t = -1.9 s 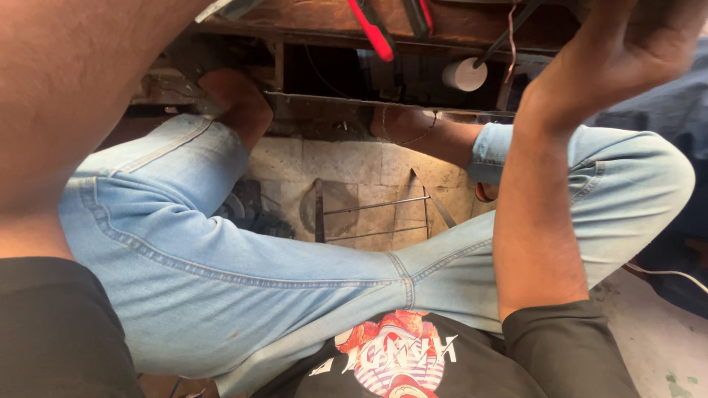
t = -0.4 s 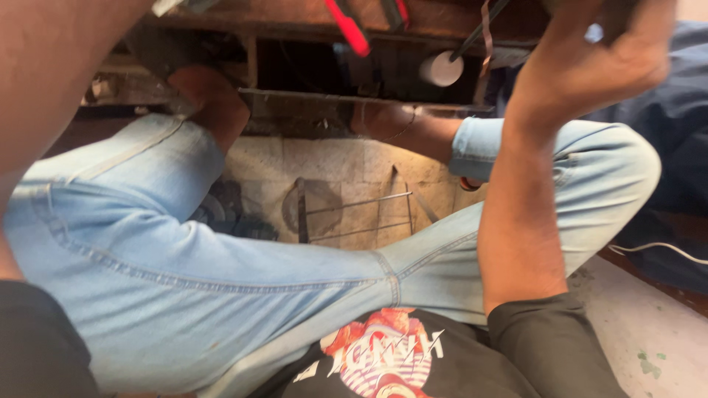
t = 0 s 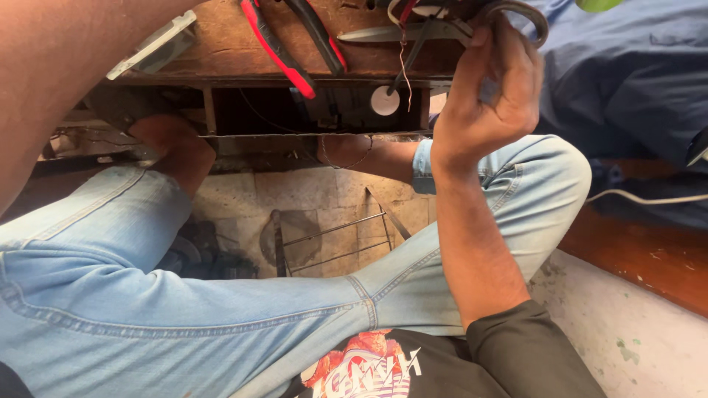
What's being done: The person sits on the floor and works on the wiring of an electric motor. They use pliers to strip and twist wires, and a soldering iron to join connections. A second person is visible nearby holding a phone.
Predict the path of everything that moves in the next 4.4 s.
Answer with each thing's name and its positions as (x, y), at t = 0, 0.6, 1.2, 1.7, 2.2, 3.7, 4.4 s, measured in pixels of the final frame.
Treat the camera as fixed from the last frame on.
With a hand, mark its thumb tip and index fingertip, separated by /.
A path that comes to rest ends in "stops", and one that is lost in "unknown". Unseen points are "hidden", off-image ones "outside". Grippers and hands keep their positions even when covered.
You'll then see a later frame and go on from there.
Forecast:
left hand: (311, 30)/(320, 16) (321, 50)/(336, 32) (348, 39)/(370, 15) (367, 9)/outside (362, 27)/outside (381, 68)/(414, 52) (372, 57)/(391, 47)
right hand: (484, 32)/(500, 17) (454, 15)/(463, 11) (410, 65)/(423, 53) (352, 50)/(361, 50) (446, 72)/(477, 48) (466, 73)/(503, 51) (462, 52)/(487, 19)

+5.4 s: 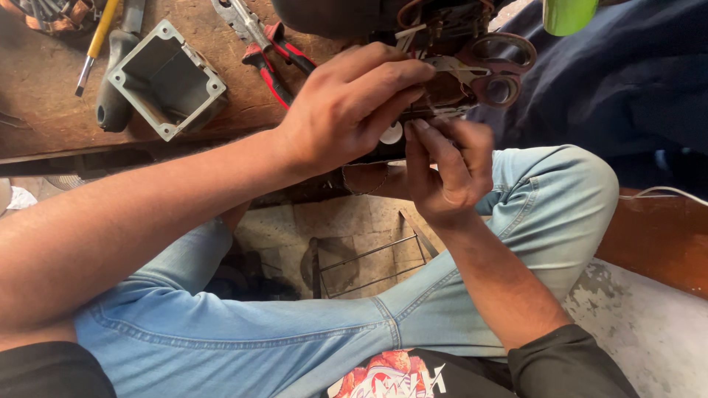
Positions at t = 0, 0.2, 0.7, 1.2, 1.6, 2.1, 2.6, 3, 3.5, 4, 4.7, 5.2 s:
red motor lead wire with bare copper end: (426, 97) (430, 96) (423, 97) (407, 82) (392, 86) (377, 59) (394, 76) (396, 80) (397, 79) (404, 83) (410, 91) (406, 93)
left hand: (413, 95)/(424, 70) (421, 96)/(434, 69) (406, 104)/(428, 75) (383, 115)/(407, 94) (379, 73)/(381, 64) (369, 50)/(371, 44) (387, 87)/(389, 55) (384, 90)/(389, 57) (390, 88)/(402, 57) (390, 95)/(396, 77) (382, 116)/(412, 72) (388, 109)/(408, 63)
right hand: (411, 128)/(420, 123) (424, 129)/(431, 124) (416, 124)/(423, 118) (457, 125)/(469, 99) (436, 94)/(438, 73) (433, 101)/(431, 84) (460, 93)/(467, 82) (490, 49)/(497, 42) (491, 59)/(509, 37) (430, 110)/(450, 83) (417, 117)/(407, 103) (427, 106)/(433, 92)

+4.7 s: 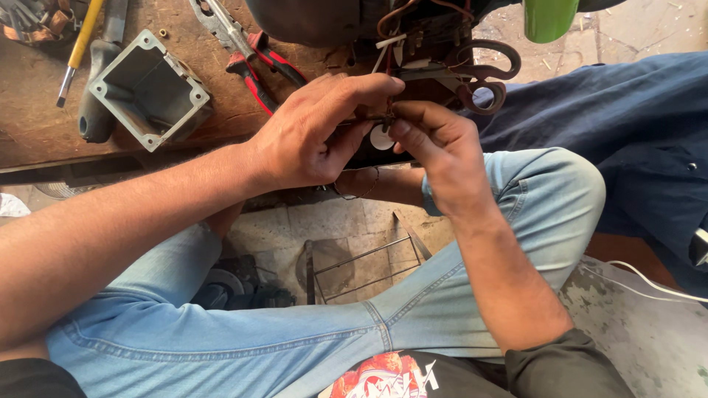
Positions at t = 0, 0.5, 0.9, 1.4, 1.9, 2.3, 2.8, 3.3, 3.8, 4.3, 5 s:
red motor lead wire with bare copper end: (389, 102) (385, 103) (383, 93) (390, 94) (383, 96) (388, 94) (391, 95) (390, 101) (392, 108) (395, 89) (400, 91)
left hand: (362, 126)/(388, 85) (368, 119)/(385, 75) (364, 118)/(390, 90) (366, 112)/(392, 96) (368, 103)/(387, 92) (378, 104)/(390, 90) (383, 103)/(390, 89) (381, 107)/(397, 85) (376, 111)/(388, 94) (385, 101)/(399, 86) (367, 111)/(404, 84)
right hand: (398, 126)/(389, 112) (408, 115)/(414, 101) (408, 115)/(398, 87) (410, 122)/(407, 97) (394, 122)/(398, 113) (391, 112)/(395, 106) (395, 114)/(399, 105) (400, 127)/(397, 122) (402, 132)/(400, 129) (395, 105)/(391, 98) (405, 104)/(397, 103)

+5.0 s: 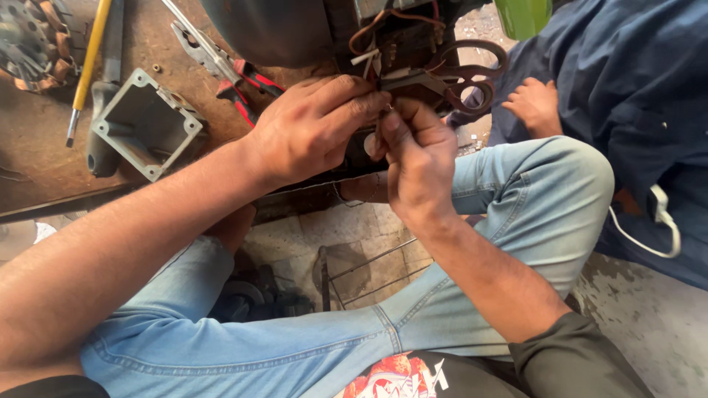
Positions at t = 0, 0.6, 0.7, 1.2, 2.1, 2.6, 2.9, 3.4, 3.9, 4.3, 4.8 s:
red motor lead wire with bare copper end: (385, 99) (382, 103) (382, 102) (388, 102) (382, 90) (380, 100) (387, 106) (389, 116) (388, 118) (386, 119) (378, 98)
left hand: (355, 122)/(386, 94) (372, 119)/(380, 96) (372, 118)/(381, 96) (368, 131)/(386, 94) (366, 131)/(360, 115) (363, 132)/(357, 119) (355, 132)/(365, 110) (356, 134)/(372, 104) (361, 127)/(375, 105) (365, 127)/(379, 105) (371, 116)/(371, 100)
right hand: (391, 112)/(384, 111) (384, 131)/(385, 117) (387, 132)/(387, 118) (392, 125)/(395, 111) (399, 105)/(398, 96) (400, 115)/(399, 105) (400, 114)/(396, 111) (413, 115)/(409, 109) (405, 139)/(410, 133) (398, 138)/(411, 129) (376, 114)/(389, 100)

